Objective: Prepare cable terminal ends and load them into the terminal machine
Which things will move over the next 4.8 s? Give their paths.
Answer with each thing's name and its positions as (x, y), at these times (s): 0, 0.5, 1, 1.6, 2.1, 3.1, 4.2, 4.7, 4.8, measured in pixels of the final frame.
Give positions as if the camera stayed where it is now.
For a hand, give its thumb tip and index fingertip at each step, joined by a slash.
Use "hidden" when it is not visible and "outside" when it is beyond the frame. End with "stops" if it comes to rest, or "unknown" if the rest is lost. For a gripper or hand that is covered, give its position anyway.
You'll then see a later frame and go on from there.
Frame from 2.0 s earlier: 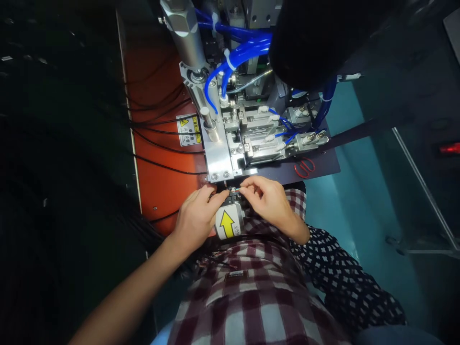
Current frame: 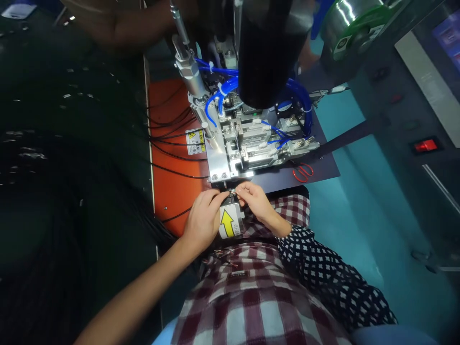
black cable with terminal end: (175, 217) (173, 201) (178, 183) stops
black cable with terminal end: hidden hidden hidden hidden hidden (179, 202) (171, 250) stops
left hand: (217, 204)/(226, 193) (201, 219)/(198, 198) (190, 200)/(195, 189) (160, 235)/(173, 232) (143, 241)/(161, 232) (136, 211)/(142, 205) (96, 210)/(113, 208) unknown
right hand: (234, 187)/(237, 192) (238, 185)/(238, 192) (259, 186)/(253, 189) (265, 191)/(260, 197) (261, 198)/(258, 202) (226, 233)/(221, 199) (228, 266)/(214, 261) (227, 268)/(215, 266) (225, 265)/(212, 262)

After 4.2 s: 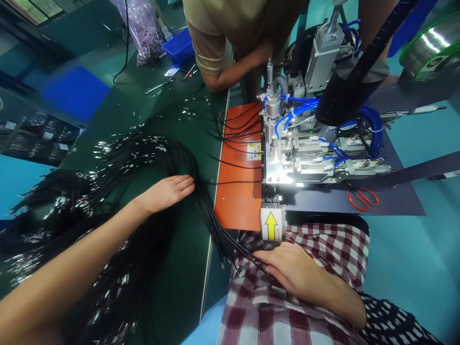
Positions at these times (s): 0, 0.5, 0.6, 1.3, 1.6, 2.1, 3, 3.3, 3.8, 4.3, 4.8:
black cable with terminal end: (224, 233) (225, 233) (226, 231) (229, 198) stops
right hand: (268, 266)/(256, 257) (266, 269)/(255, 263) (265, 264)/(254, 257) (270, 227)/(272, 218) (282, 224)/(282, 219) (282, 212)/(283, 211) (291, 209)/(288, 210) (289, 209)/(286, 212) (283, 208)/(283, 212) (278, 211)/(278, 215) (273, 214)/(275, 220)

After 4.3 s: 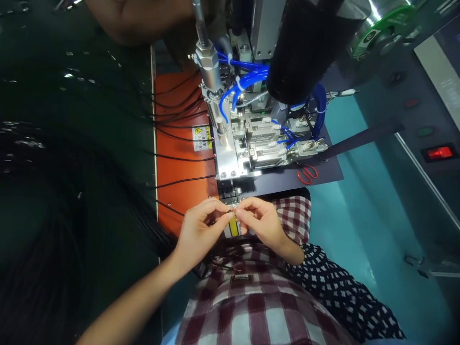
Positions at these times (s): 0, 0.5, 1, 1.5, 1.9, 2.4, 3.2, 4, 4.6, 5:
left hand: (234, 214)/(232, 214) (232, 207)/(229, 212) (233, 210)/(229, 214) (233, 211)/(230, 215) (232, 210)/(229, 214) (233, 211)/(229, 214) (233, 211)/(230, 215) (235, 212)/(233, 215) (224, 205)/(232, 201) (220, 199)/(232, 194)
right hand: (236, 211)/(237, 213) (232, 213)/(235, 219) (236, 212)/(237, 214) (235, 210)/(237, 213) (234, 211)/(237, 214) (236, 211)/(238, 216) (237, 213)/(238, 216) (239, 209)/(239, 214) (246, 196)/(246, 201) (242, 189)/(243, 194)

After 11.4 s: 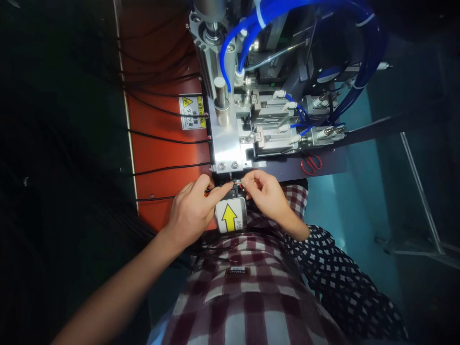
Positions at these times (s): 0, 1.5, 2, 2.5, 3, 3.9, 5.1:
left hand: (218, 192)/(231, 183) (217, 192)/(231, 183) (218, 192)/(231, 184) (217, 191)/(231, 184) (216, 195)/(230, 184) (215, 196)/(231, 184) (197, 213)/(200, 191)

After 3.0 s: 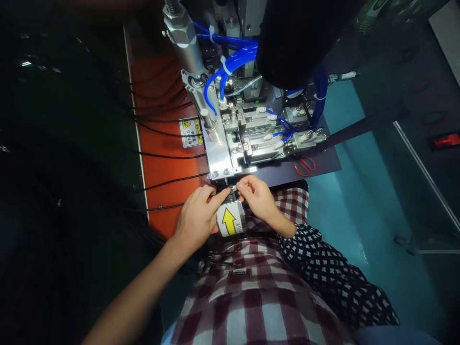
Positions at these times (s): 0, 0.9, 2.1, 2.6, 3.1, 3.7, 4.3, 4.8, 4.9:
black cable with terminal end: (167, 207) (169, 206) (166, 209) (172, 179) stops
black cable with terminal end: hidden hidden hidden hidden hidden (166, 226) (162, 244) (168, 248) (169, 250)
left hand: (215, 201)/(227, 190) (214, 201)/(228, 189) (199, 219)/(201, 198) (190, 192)/(194, 172) (115, 233)/(136, 226) (69, 233)/(85, 220) (231, 232)/(236, 228) (242, 215)/(244, 214) (241, 215)/(243, 217)
right hand: (236, 183)/(238, 189) (236, 185)/(239, 189) (241, 181)/(240, 187) (264, 182)/(260, 186) (279, 181)/(275, 185) (256, 214)/(253, 201) (245, 227)/(243, 220) (258, 211)/(254, 205) (260, 208)/(255, 206)

